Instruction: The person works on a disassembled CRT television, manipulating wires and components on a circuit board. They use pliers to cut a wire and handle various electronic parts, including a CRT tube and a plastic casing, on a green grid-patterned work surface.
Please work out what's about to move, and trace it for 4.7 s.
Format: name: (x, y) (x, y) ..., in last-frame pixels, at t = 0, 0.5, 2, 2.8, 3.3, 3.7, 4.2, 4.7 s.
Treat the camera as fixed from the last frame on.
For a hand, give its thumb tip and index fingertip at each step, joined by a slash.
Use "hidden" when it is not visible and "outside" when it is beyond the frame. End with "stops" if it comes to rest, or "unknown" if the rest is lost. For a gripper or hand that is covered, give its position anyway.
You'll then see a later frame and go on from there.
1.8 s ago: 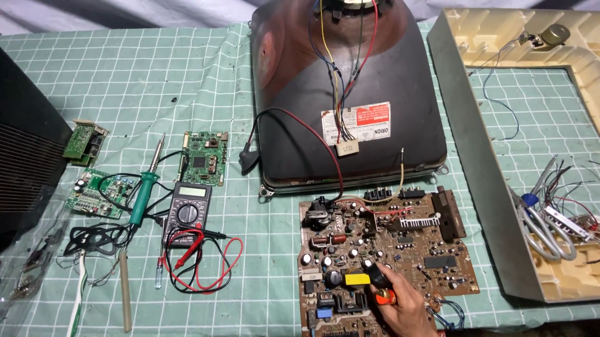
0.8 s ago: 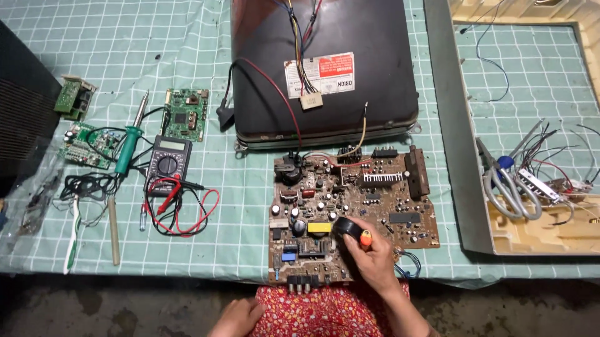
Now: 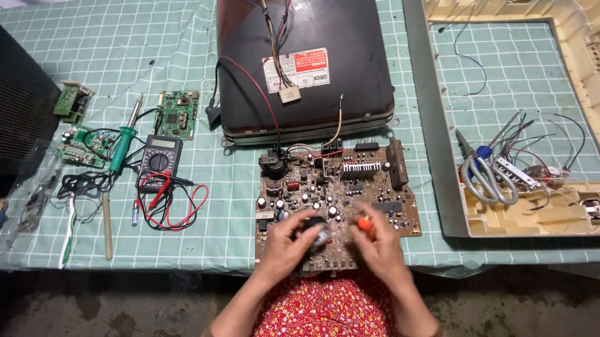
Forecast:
black electrical tape roll: (316, 231) (293, 202) hidden hidden hidden hidden hidden hidden
orange lighter: (366, 226) (364, 197) hidden hidden (359, 194) stops
cream-colored wire: (337, 133) (337, 133) (316, 157) (318, 158) hidden hidden hidden hidden
thin red wire: (319, 154) (319, 154) (304, 162) stops
left hand: (318, 230)/(317, 210) (308, 199)/(301, 177) (296, 158)/(305, 158) (297, 159)/(301, 160) (299, 161)/(305, 160) (296, 160)/(302, 152) (292, 155)/(299, 153) (292, 158)/(297, 158)
right hand: (354, 226)/(356, 203) (369, 205)/(371, 191) (316, 163)/(310, 159) (321, 158)/(314, 150) (305, 162)/(304, 159) (310, 158)/(304, 148) (315, 160)/(305, 145) (307, 165)/(304, 159)

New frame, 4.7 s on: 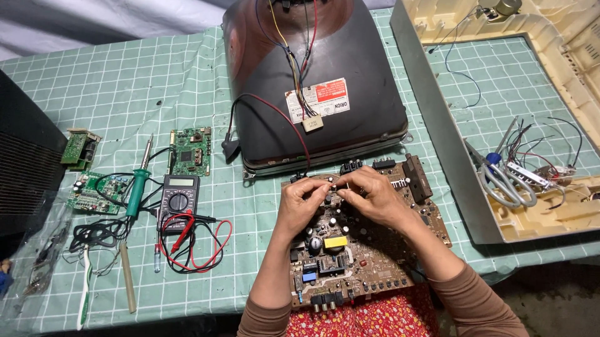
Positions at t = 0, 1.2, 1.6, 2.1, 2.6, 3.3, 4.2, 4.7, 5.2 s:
black electrical tape roll: hidden (315, 211) (317, 212) (321, 212) (324, 214) (327, 208) (339, 214) (337, 206) (341, 208)
cream-colored wire: hidden (332, 157) (329, 152) (331, 150) (338, 154) (331, 148) (341, 158) (340, 154) (345, 157)
left hand: (326, 188)/(331, 187) (315, 180)/(321, 187) (314, 176)/(321, 185) (317, 177)/(323, 185) (322, 180)/(327, 187) (315, 176)/(324, 183) (331, 183)/(336, 188) (326, 182)/(331, 187) (334, 185)/(338, 190)
right hand: (341, 192)/(337, 186) (332, 213)/(330, 206) (332, 211)/(328, 207) (334, 206)/(334, 206) (339, 202)/(340, 201) (343, 207)/(337, 205) (349, 202)/(343, 201) (346, 206)/(342, 204) (342, 198)/(340, 198)

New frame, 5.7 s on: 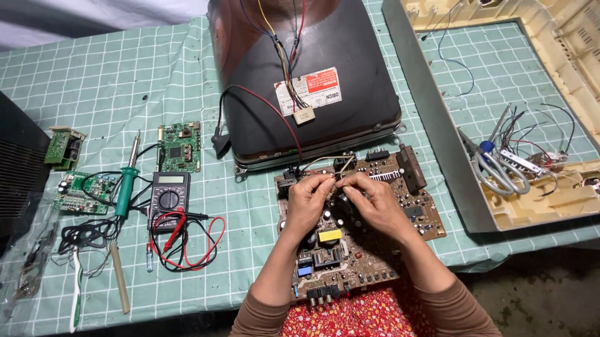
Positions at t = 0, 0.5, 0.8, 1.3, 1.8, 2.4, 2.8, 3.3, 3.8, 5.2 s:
black electrical tape roll: (345, 199) (338, 194) (340, 195) (340, 195) (340, 199) (341, 192) (338, 197) (339, 201) (337, 204) (337, 181)
cream-colored wire: (352, 157) (353, 162) (353, 160) (352, 159) (349, 154) (348, 154) (350, 161) (348, 163) (339, 166) (327, 169)
right hand: (347, 190)/(344, 192) (342, 184)/(341, 185) (342, 184)/(343, 185) (339, 183)/(342, 185) (337, 189)/(342, 179) (343, 192)/(344, 178) (345, 186)/(341, 181) (343, 184)/(345, 179) (341, 186)/(341, 182) (343, 169)/(340, 173)

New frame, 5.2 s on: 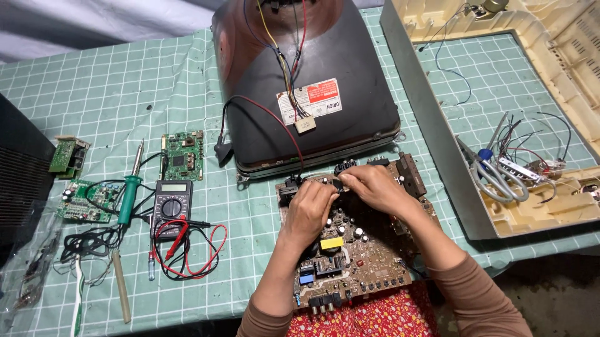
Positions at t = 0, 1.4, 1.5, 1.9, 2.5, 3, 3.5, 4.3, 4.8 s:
black electrical tape roll: (337, 187) (340, 167) (340, 166) (340, 169) (347, 184) (358, 213) (352, 224) (344, 221) (337, 215)
cream-colored wire: (328, 176) hidden hidden (327, 173) (339, 168) (354, 168) (354, 170) (356, 183) (347, 195)
right hand: (344, 176)/(341, 180) (349, 158)/(350, 148) (349, 158)/(349, 148) (346, 162)/(347, 152) (355, 185)/(356, 176) (366, 228)/(368, 225) (358, 237)/(358, 232) (351, 231)/(344, 230) (348, 185)/(349, 191)

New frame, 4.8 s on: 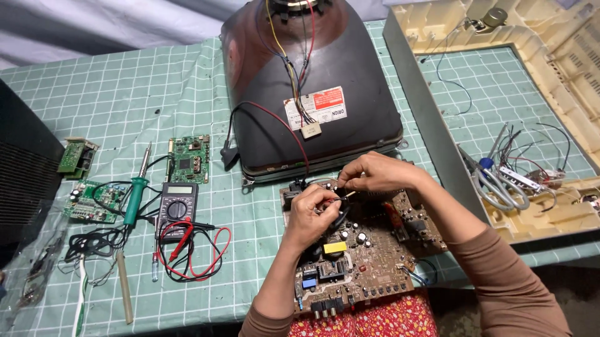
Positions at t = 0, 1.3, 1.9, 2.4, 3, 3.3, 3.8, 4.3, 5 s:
black electrical tape roll: (338, 214) (334, 191) (331, 166) (336, 165) (374, 232) (380, 245) (353, 268) (345, 265) (340, 270)
gray-handled scissors: (491, 182) (491, 182) (491, 182) (491, 182) (491, 182) (491, 182) (491, 182) (491, 182) (477, 180)
cream-colored wire: (349, 194) hidden hidden hidden (358, 191) (354, 206) stops
thin red wire: (333, 199) hidden hidden hidden hidden (330, 214) stops
left hand: (340, 203)/(339, 200) (341, 205)/(340, 202) (340, 202)/(342, 193) (340, 204)/(340, 203) (344, 216)/(336, 206) (352, 245)/(347, 235) (348, 246)/(355, 245) (348, 253)/(351, 252) (340, 260)/(346, 260)
right hand: (350, 185)/(350, 191) (335, 205)/(332, 198) (332, 178)/(324, 158) (338, 175)/(329, 151) (378, 257)/(381, 228) (385, 271)/(389, 246) (396, 256)/(391, 248) (416, 235)/(412, 229) (482, 191)/(489, 174)

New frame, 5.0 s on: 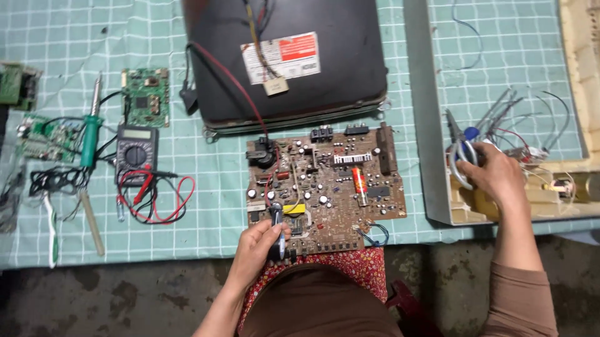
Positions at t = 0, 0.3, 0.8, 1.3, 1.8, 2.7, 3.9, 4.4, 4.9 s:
gray-handled scissors: (463, 153) (476, 151) (519, 185) (338, 247) (333, 243) (322, 228) stops
right hand: (463, 166)/(479, 147) (482, 166)/(489, 143) (497, 210)/(507, 192) (345, 266)/(321, 226) (343, 276)/(318, 229) (334, 255)/(305, 217) (326, 252)/(299, 221) (330, 260)/(305, 221) (319, 248)/(305, 221)

